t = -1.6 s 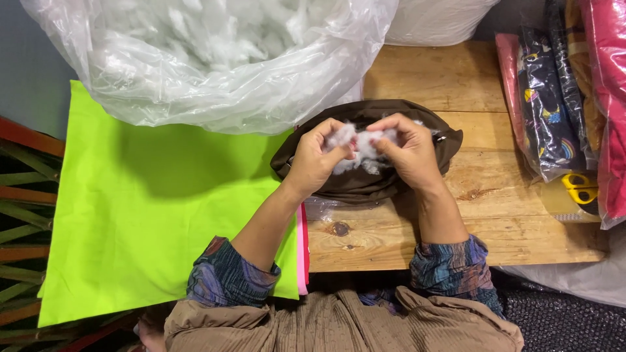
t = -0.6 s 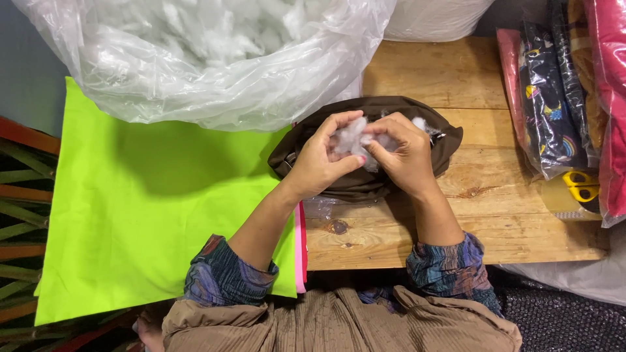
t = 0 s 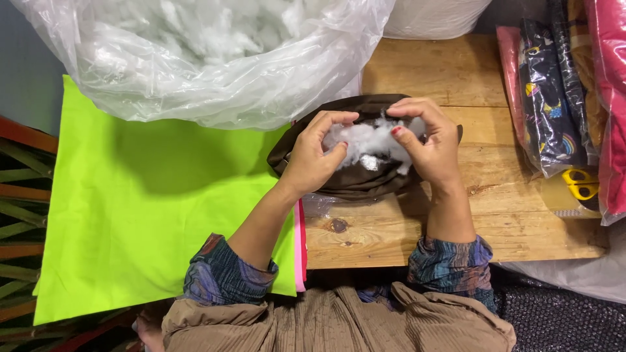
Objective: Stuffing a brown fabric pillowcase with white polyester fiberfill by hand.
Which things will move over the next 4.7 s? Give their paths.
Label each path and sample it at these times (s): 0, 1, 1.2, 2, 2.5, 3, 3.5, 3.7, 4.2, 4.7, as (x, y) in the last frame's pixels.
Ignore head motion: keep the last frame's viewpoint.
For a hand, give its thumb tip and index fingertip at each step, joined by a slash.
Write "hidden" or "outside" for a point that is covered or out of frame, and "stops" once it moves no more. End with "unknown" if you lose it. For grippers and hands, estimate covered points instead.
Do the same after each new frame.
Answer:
white fiberfill tuft: (367, 139) (394, 135) (368, 136) hidden hidden hidden hidden hidden hidden hidden
white fiberfill tuft: hidden hidden hidden hidden (193, 17) (303, 71) (360, 119) (360, 125) (382, 129) (344, 142)
left hand: (344, 146)/(357, 116) (369, 156)/(372, 137) (362, 165)/(357, 154) (240, 57)/(213, 7) (182, 42)/outside (307, 86)/(296, 52) (350, 123)/(352, 100) (355, 125)/(357, 112) (347, 138)/(357, 115) (315, 114)/(324, 91)
right hand: (389, 127)/(390, 112) (424, 114)/(414, 103) (385, 132)/(376, 117) (270, 79)/(256, 49) (221, 14)/(210, 11) (335, 63)/(332, 47) (364, 128)/(368, 97) (371, 124)/(370, 111) (412, 119)/(417, 102) (357, 105)/(356, 83)

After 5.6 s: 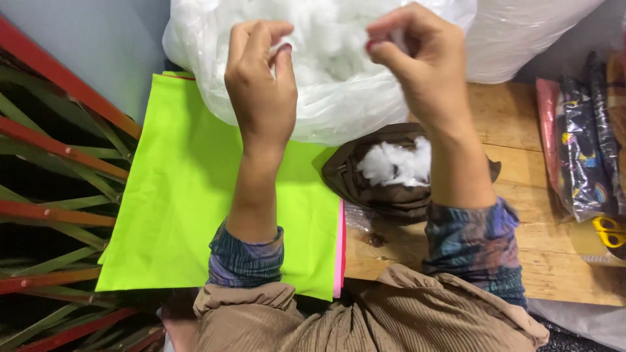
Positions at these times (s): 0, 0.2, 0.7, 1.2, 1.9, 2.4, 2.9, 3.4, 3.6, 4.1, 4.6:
white fiberfill tuft: (357, 47) (411, 69) (421, 150) (435, 156) (418, 161) hidden hidden hidden hidden hidden hidden
white fiberfill tuft: hidden hidden hidden hidden hidden hidden hidden (393, 100) (418, 134) (429, 161) hidden
left hand: (281, 49)/(291, 32) (334, 71)/(340, 59) (403, 157)/(410, 143) (409, 162)/(414, 151) (403, 171)/(400, 162) (408, 150)/(411, 144) (341, 85)/(341, 52) (378, 106)/(386, 78) (420, 151)/(420, 116) (414, 156)/(421, 145) (273, 55)/(269, 27)
right hand: (366, 44)/(371, 36) (425, 72)/(434, 58) (433, 150)/(436, 135) (475, 141)/(454, 159) (420, 170)/(423, 156) (420, 151)/(421, 140) (360, 71)/(360, 53) (411, 103)/(411, 80) (433, 133)/(431, 106) (447, 164)/(443, 148) (304, 88)/(292, 59)

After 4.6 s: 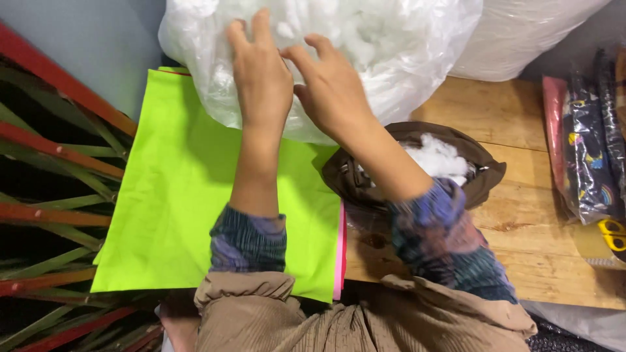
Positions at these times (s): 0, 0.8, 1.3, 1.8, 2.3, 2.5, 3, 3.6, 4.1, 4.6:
white fiberfill clump: hidden (407, 81) (412, 141) (417, 158) (416, 165) (429, 159) (441, 154) (425, 164) (406, 151) (404, 158)
left hand: (272, 53)/(268, 23) (372, 84)/(378, 71) (424, 151)/(423, 126) (419, 172)/(418, 145) (412, 174)/(420, 125) (417, 171)/(424, 124) (411, 165)/(422, 122) (422, 178)/(435, 136) (414, 154)/(419, 130) (406, 158)/(418, 138)
right hand: (304, 86)/(292, 57) (420, 83)/(434, 70) (425, 155)/(424, 141) (439, 153)/(440, 153) (421, 166)/(426, 158) (451, 153)/(452, 152) (502, 141)/(500, 143) (440, 163)/(447, 160) (476, 160)/(473, 152) (423, 174)/(419, 167)

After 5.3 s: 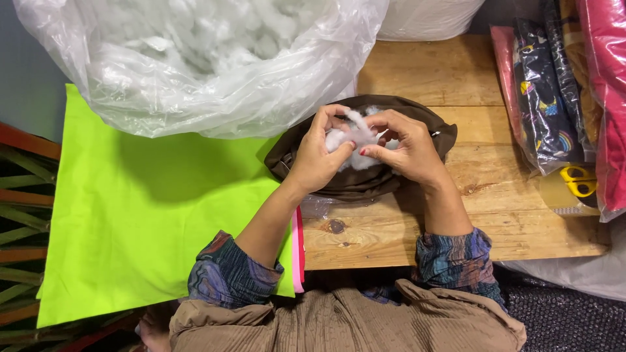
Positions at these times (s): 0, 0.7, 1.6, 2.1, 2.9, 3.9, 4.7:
white fiberfill clump: (354, 135) (341, 135) (357, 135) (372, 127) (360, 133) (368, 135) (358, 147)
left hand: (351, 146)/(347, 113) (343, 137)/(338, 105) (347, 139)/(347, 107) (345, 137)/(345, 109) (335, 128)/(340, 110) (340, 130)/(345, 122) (334, 148)/(341, 126)
right hand: (358, 149)/(363, 128) (440, 106)/(451, 97) (368, 133)/(370, 126) (422, 107)/(423, 110) (379, 123)/(377, 112) (391, 121)/(397, 104) (369, 149)/(361, 118)

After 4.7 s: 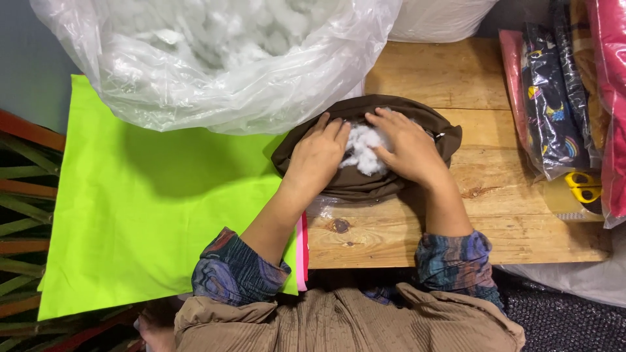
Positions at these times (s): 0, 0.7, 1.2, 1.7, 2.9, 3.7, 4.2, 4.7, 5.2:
white fiberfill clump: hidden hidden hidden (267, 26) (375, 129) (367, 141) (369, 141) (371, 144) (384, 142)
left hand: (340, 147)/(348, 126) (361, 145)/(368, 121) (208, 33)/outside (210, 49)/(203, 16) (350, 142)/(352, 102) (362, 145)/(366, 129) (380, 171)/(366, 103) (364, 147)/(367, 136) (360, 148)/(362, 140)
right hand: (375, 150)/(368, 119) (371, 125)/(368, 94) (226, 30)/outside (296, 39)/(291, 29) (406, 124)/(414, 118) (372, 145)/(382, 139) (382, 144)/(394, 117) (367, 153)/(373, 133) (401, 136)/(408, 130)

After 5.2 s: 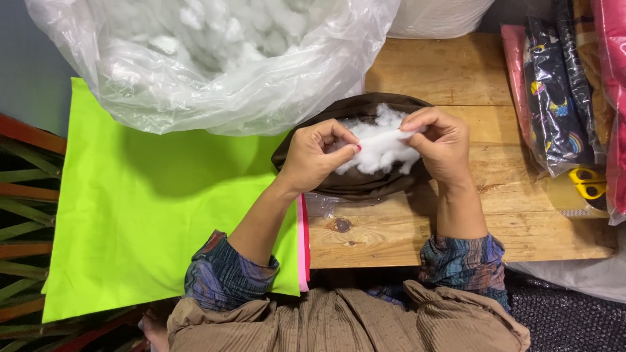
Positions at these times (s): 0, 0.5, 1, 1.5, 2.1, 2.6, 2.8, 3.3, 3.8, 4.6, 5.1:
white fiberfill clump: (381, 142) (475, 108) (370, 144) (357, 140) (354, 143) (377, 137) (377, 136) (372, 144) (386, 136) (384, 135) (356, 134)
left hand: (357, 148)/(359, 140) (340, 136)/(337, 130) (353, 150)/(358, 124) (347, 150)/(355, 116) (338, 152)/(347, 101) (344, 145)/(353, 121) (350, 144)/(350, 129) (356, 143)/(352, 138) (346, 141)/(349, 131) (348, 144)/(351, 134) (369, 154)/(360, 117)
right hand: (399, 135)/(406, 129) (492, 110)/(504, 92) (385, 138)/(396, 127) (369, 138)/(379, 136) (365, 157)/(375, 149) (426, 126)/(431, 125) (425, 134)/(430, 128) (388, 138)/(393, 132) (425, 126)/(429, 125) (406, 124)/(411, 121) (364, 139)/(373, 137)

